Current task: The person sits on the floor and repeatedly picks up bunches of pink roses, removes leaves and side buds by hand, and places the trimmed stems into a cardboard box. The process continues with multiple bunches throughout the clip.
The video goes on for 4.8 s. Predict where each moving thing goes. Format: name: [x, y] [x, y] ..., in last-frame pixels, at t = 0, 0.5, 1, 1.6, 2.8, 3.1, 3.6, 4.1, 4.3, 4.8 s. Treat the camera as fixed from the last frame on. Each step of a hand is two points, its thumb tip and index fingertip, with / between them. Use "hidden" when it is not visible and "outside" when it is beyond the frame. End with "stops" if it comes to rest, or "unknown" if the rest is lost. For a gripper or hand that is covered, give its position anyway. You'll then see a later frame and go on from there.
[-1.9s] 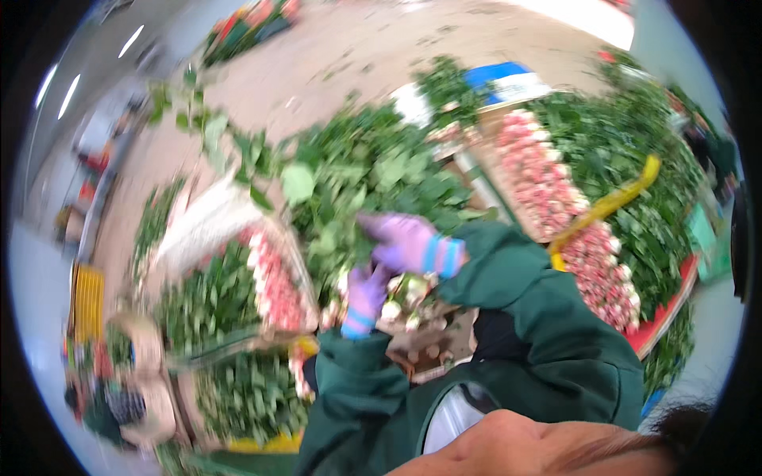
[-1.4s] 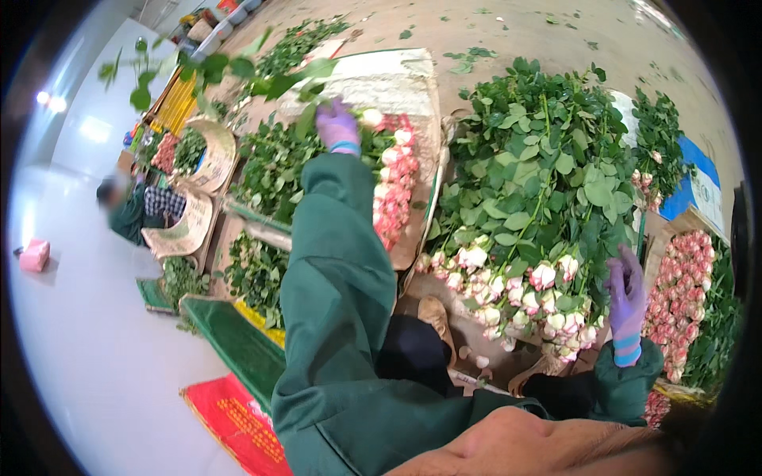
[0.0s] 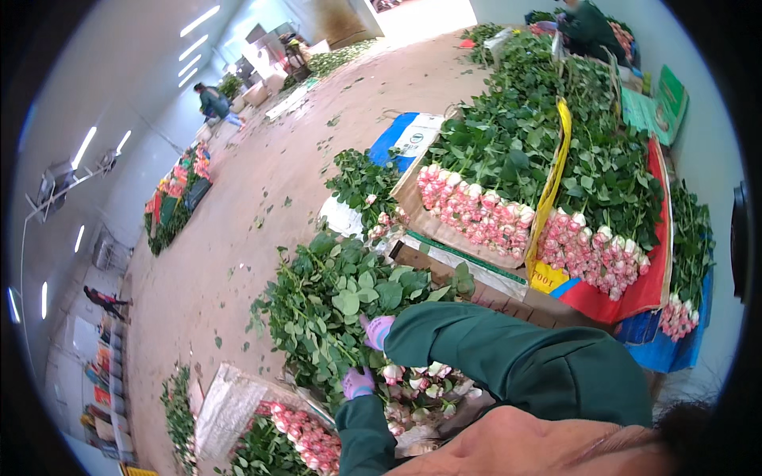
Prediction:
pink rose with leafy stem: [355, 315] [352, 293] [353, 301] [351, 363] [373, 362] [390, 302] [452, 267] [472, 285] [470, 285] [467, 278]
left hand: [366, 367]/[353, 371] [345, 362]/[344, 360] [366, 373]/[353, 373] [339, 402]/[328, 397] [333, 398]/[322, 393] [336, 396]/[326, 390] [331, 398]/[320, 391] [332, 398]/[320, 392] [334, 400]/[321, 396] [343, 395]/[332, 387]
right hand: [365, 343]/[363, 314] [361, 326]/[356, 319] [359, 325]/[365, 320] [381, 385]/[387, 377] [392, 344]/[380, 354] [401, 315]/[400, 318] [489, 293]/[487, 281] [500, 302]/[501, 294] [498, 303]/[501, 297] [493, 308]/[497, 297]

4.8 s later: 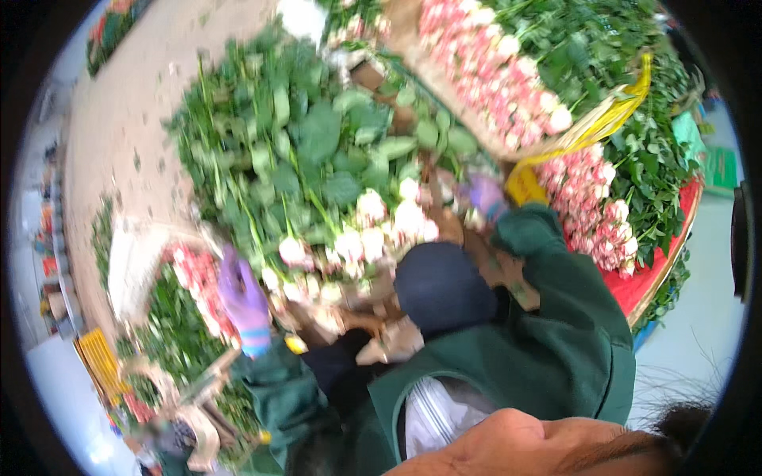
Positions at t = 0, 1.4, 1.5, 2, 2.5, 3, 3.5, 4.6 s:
pink rose with leafy stem: [443, 133] outside hidden hidden hidden hidden hidden hidden
pink rose with leafy stem: [276, 178] [276, 178] [276, 178] [277, 175] [228, 158] [274, 189] [289, 186] [266, 144]
pale pink rose with leafy stem: hidden [233, 209] [233, 209] [250, 196] [224, 187] [230, 224] [235, 223] [250, 226]
left hand: [241, 263]/[229, 249] [244, 259]/[232, 245] [234, 255]/[224, 244] [292, 245]/[284, 247] [271, 248]/[270, 245] [276, 278]/[271, 266] [291, 291]/[292, 268] [274, 277]/[286, 251]
right hand: [458, 184]/[467, 172] [516, 11]/[522, 10] [430, 41]/[423, 21] [289, 200]/[313, 185] [244, 169]/[249, 180] [297, 223]/[303, 221] [315, 223]/[318, 209] [296, 187]/[284, 172]

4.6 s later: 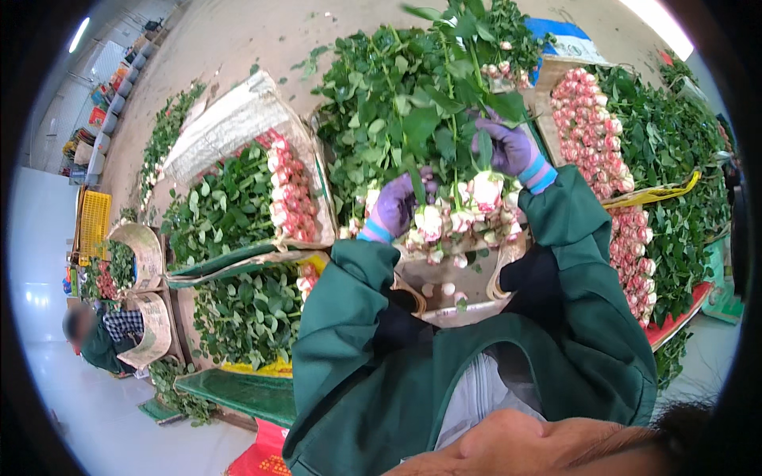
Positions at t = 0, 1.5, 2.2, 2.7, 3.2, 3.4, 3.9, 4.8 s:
pink rose with leafy stem: [479, 89] [496, 101] [548, 156] [525, 180] [531, 190] [535, 191] [543, 175] [668, 149]
pale pink rose with leafy stem: [411, 137] [418, 124] [422, 136] [424, 146] [420, 151] [422, 154] [422, 150] [433, 153]
left hand: [414, 179]/[427, 171] [429, 168]/[443, 155] [435, 184]/[441, 183] [435, 188]/[441, 189] [425, 190]/[429, 192] [429, 193]/[429, 193] [427, 192]/[432, 193] [440, 190]/[447, 184]
right hand: [483, 124]/[470, 115] [520, 127]/[475, 111] [553, 209]/[557, 202] [537, 227]/[536, 219] [537, 224]/[536, 222] [536, 222]/[535, 219] [540, 226]/[544, 215] [652, 149]/[667, 166]

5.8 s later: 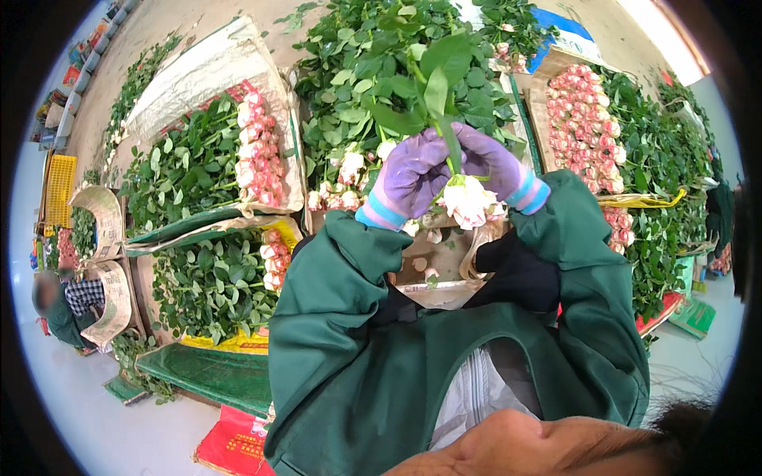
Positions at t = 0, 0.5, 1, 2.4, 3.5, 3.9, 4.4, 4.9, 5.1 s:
pale pink rose with leafy stem: [431, 107] [405, 132] [472, 85] hidden hidden hidden hidden hidden hidden
large pink rose with leafy stem: [454, 87] [454, 87] [454, 87] [454, 87] [462, 77] [455, 86] [451, 92] [528, 76] [537, 82]
left hand: [439, 148]/[454, 134] [430, 189]/[428, 181] [379, 144]/[379, 144] [359, 102]/[358, 102] [361, 117]/[360, 112] [462, 157]/[458, 128] [481, 166]/[492, 141] [462, 120]/[466, 90] [429, 120]/[434, 92]
right hand: [456, 129]/[436, 136] [423, 167]/[422, 170] [459, 109]/[445, 92] [572, 139]/[568, 125] [449, 90]/[447, 103] [450, 103]/[433, 103] [461, 116]/[435, 104] [523, 83]/[507, 72] [538, 126]/[541, 128]

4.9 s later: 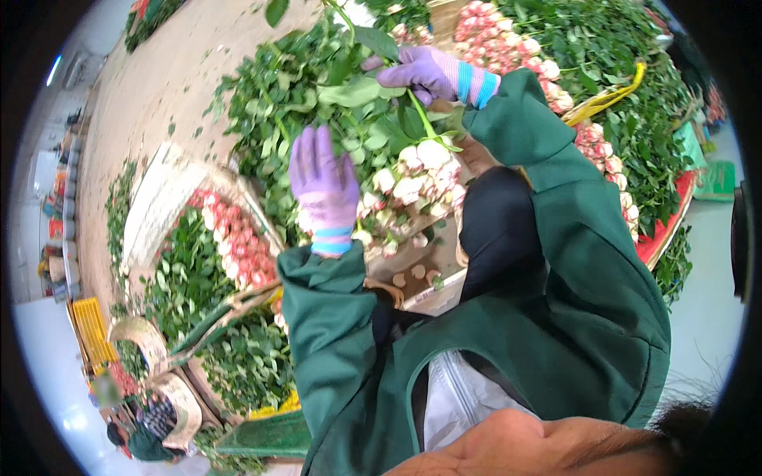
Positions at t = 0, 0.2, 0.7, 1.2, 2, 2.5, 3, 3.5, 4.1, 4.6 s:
large pink rose with leafy stem: [387, 65] [425, 53] [464, 122] [467, 134] [465, 83] [421, 122] [347, 186] [334, 205] [342, 198] [338, 207]
left hand: [346, 152]/[326, 129] [326, 165]/[311, 142] [335, 169]/[330, 147] [342, 170]/[341, 148] [357, 180]/[352, 157] [452, 199]/[467, 190] [383, 225]/[407, 208] [391, 246]/[397, 225] [371, 240]/[389, 225] [371, 244]/[386, 228]
right hand: [379, 81]/[368, 76] [448, 94]/[456, 93] [490, 170]/[494, 166] [479, 170]/[485, 168] [477, 109]/[471, 116] [432, 121]/[405, 131] [465, 194]/[439, 179] [469, 274]/[442, 287] [454, 283]/[433, 284] [447, 281]/[421, 292]

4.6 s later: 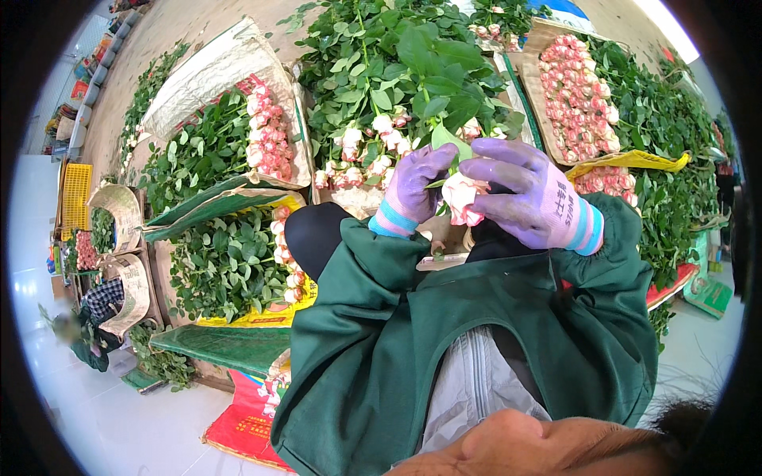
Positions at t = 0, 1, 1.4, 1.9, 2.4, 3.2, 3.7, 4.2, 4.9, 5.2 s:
large pink rose with leafy stem: [431, 105] [401, 106] [385, 101] [406, 102] [130, 66] [207, 112] [212, 116] stops
pink rose with long leafy stem: [366, 65] [366, 65] [366, 65] [366, 65] [366, 65] [366, 65] [366, 65] [366, 65] [381, 56] [400, 106]
pink rose with leafy stem: hidden hidden hidden hidden [416, 53] [416, 53] [416, 53] [416, 53] [407, 51] [427, 78]
left hand: [434, 157]/[451, 152] [437, 157]/[462, 148] [420, 148]/[450, 133] [452, 178]/[456, 184] [202, 65]/[209, 77] [234, 94]/[230, 100] [244, 109]/[242, 104] [302, 56]/[305, 42] [369, 102]/[388, 106] [413, 163]/[419, 159]
right hand: [497, 209]/[480, 200] [487, 216]/[476, 207] [494, 227]/[485, 219] [439, 118]/[425, 109] [431, 83]/[427, 68] [442, 102]/[434, 81] [435, 106]/[426, 84] [376, 98]/[386, 83] [412, 73]/[407, 58] [427, 117]/[435, 115]

